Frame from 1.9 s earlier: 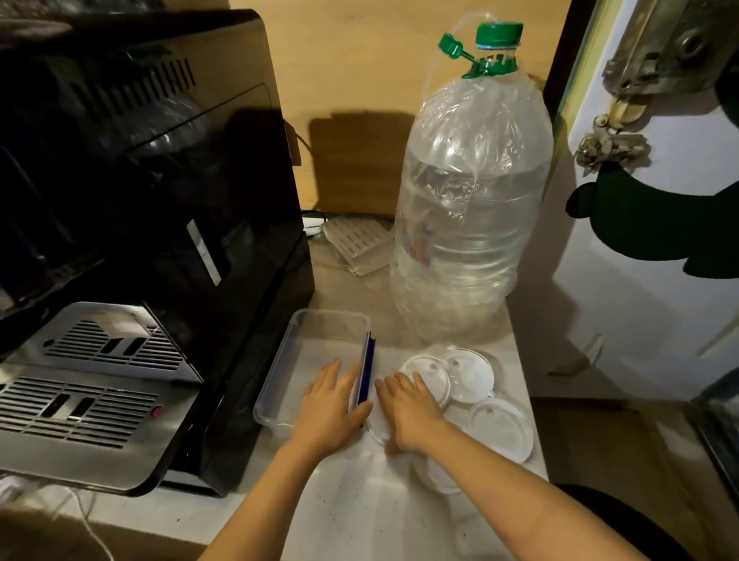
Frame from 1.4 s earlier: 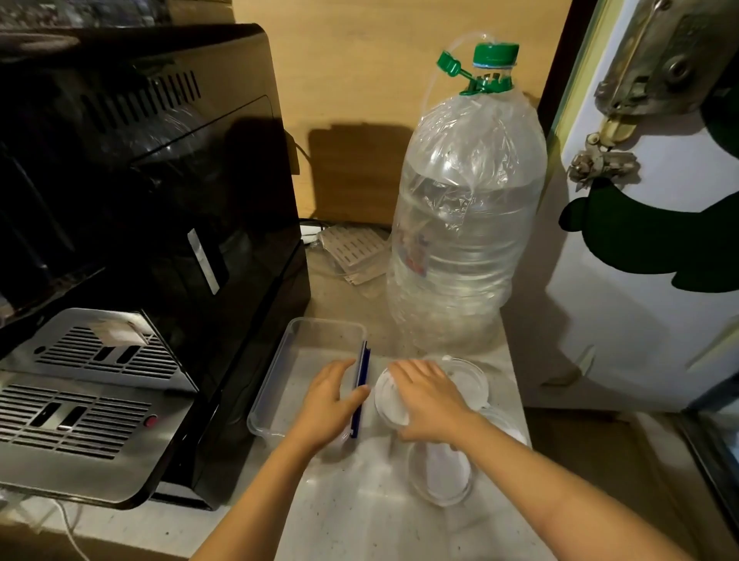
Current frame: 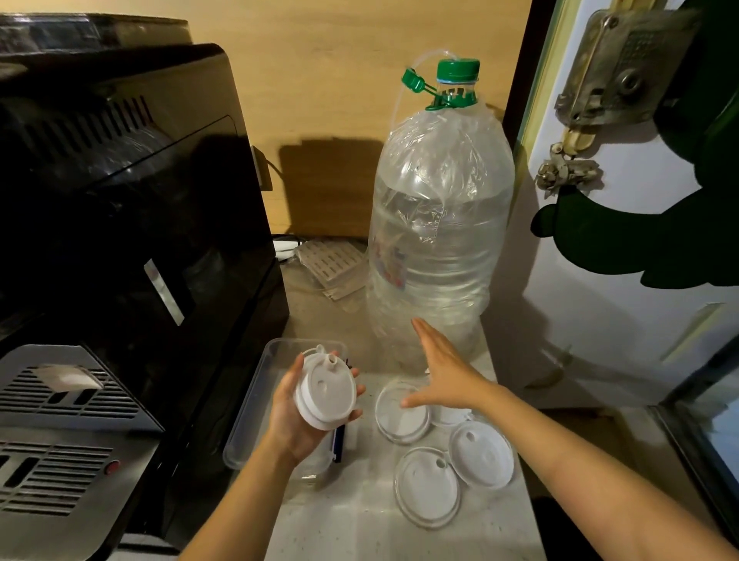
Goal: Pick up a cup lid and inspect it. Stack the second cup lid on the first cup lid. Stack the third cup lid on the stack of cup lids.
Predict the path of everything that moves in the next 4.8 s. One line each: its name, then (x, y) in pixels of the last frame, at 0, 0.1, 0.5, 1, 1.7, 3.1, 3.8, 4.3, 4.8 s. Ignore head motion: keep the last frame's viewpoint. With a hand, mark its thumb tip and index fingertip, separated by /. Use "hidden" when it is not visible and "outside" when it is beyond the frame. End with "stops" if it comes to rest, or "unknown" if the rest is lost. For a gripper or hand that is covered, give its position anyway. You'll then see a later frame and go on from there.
white plastic cup lid: (326, 391) (324, 391) (325, 393) (328, 392) (352, 379) (346, 381) (343, 385) (339, 383) (348, 379)
white plastic cup lid: (403, 411) (403, 411) (400, 410) (403, 398) (374, 364) (361, 376) (358, 380) (354, 379) (360, 372)
white plastic cup lid: (451, 408) (451, 408) (451, 408) (451, 408) (451, 408) (451, 408) (445, 395) (435, 379) (422, 314)
left hand: (309, 361)/(351, 357) (306, 366)/(347, 359) (306, 368)/(346, 362) (314, 365)/(351, 364) (329, 327)/(385, 342) (358, 380)/(376, 353) (361, 382)/(373, 360) (355, 380)/(369, 361) (359, 356)/(370, 352)
right hand: (394, 399)/(412, 311) (397, 418)/(416, 334) (380, 443)/(402, 368) (387, 425)/(400, 364) (368, 409)/(360, 319) (429, 396)/(455, 333) (408, 408)/(441, 360) (405, 387)/(429, 352) (424, 300)/(397, 306)

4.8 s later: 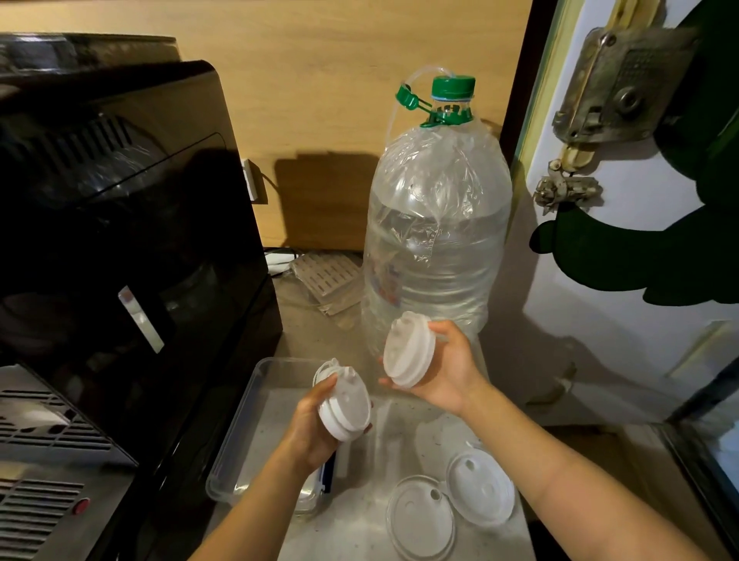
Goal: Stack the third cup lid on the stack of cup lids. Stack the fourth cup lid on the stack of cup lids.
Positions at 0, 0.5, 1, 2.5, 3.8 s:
white plastic cup lid: (336, 407) (345, 403) (347, 391) (343, 411) (345, 439)
white plastic cup lid: (409, 349) (362, 374) (360, 384) (357, 421) (357, 460)
left hand: (348, 384)/(361, 375) (338, 367)/(373, 355) (348, 386)/(376, 355) (350, 406)/(374, 374) (354, 436)/(368, 399)
right hand: (416, 324)/(389, 329) (382, 352)/(363, 334) (374, 365)/(373, 334) (370, 387)/(364, 357) (460, 525)/(442, 441)

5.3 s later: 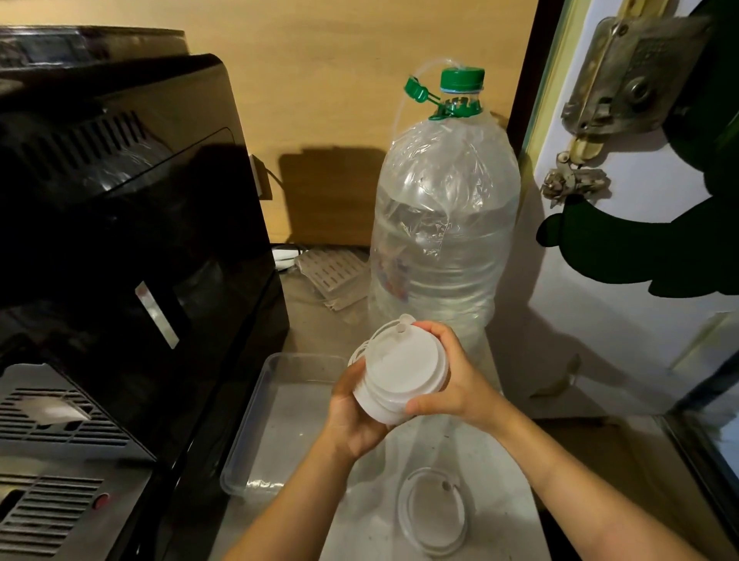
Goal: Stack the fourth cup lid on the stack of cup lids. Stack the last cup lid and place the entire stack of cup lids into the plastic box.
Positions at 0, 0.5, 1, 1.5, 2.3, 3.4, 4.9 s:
white plastic cup lid: (380, 386) (385, 383) (376, 390) (366, 406) (337, 449) (335, 440) (340, 383)
white plastic cup lid: (405, 363) (405, 375) (395, 391) (380, 413) (346, 476) (339, 464) (338, 400)
white plastic cup lid: (433, 510) (433, 510) (433, 510) (433, 510) (432, 513) (430, 474) (370, 373)
left hand: (381, 364)/(409, 344) (385, 371)/(416, 348) (372, 382)/(407, 356) (364, 402)/(400, 373) (339, 449)/(363, 404) (339, 437)/(362, 400) (335, 385)/(377, 351)
right hand: (401, 409)/(406, 328) (399, 425)/(400, 337) (392, 437)/(387, 348) (387, 452)/(375, 359) (396, 520)/(426, 448) (398, 485)/(440, 425) (347, 402)/(366, 325)

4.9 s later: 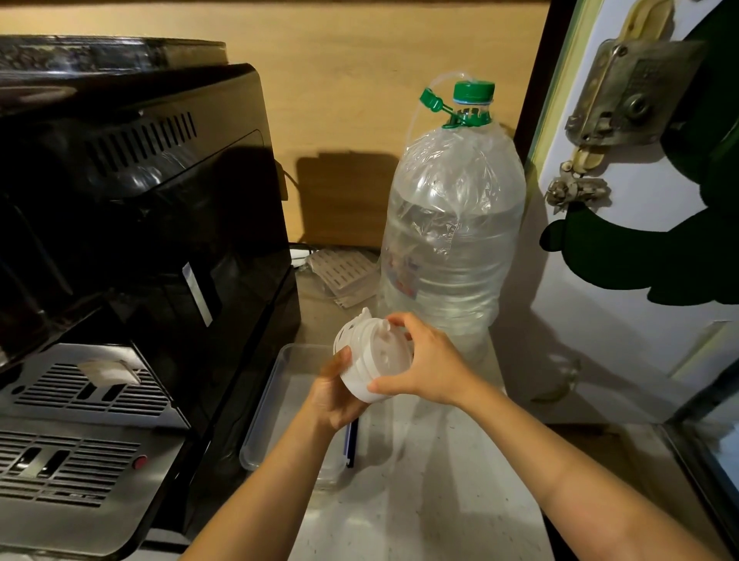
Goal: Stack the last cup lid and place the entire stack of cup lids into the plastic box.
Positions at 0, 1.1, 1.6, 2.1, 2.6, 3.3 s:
white plastic cup lid: (360, 361) (350, 364) (318, 362) (305, 386) (305, 402) (309, 406)
white plastic cup lid: (386, 355) (370, 363) (334, 360) (318, 382) (317, 396) (319, 400)
left hand: (358, 361)/(392, 336) (355, 368)/(377, 340) (334, 353)/(340, 341) (306, 381)/(302, 378) (293, 402)/(298, 406) (285, 406)/(281, 414)
right hand: (364, 381)/(382, 314) (347, 384)/(365, 324) (324, 385)/(332, 332) (311, 406)/(309, 353) (310, 419)/(310, 374) (305, 421)/(309, 370)

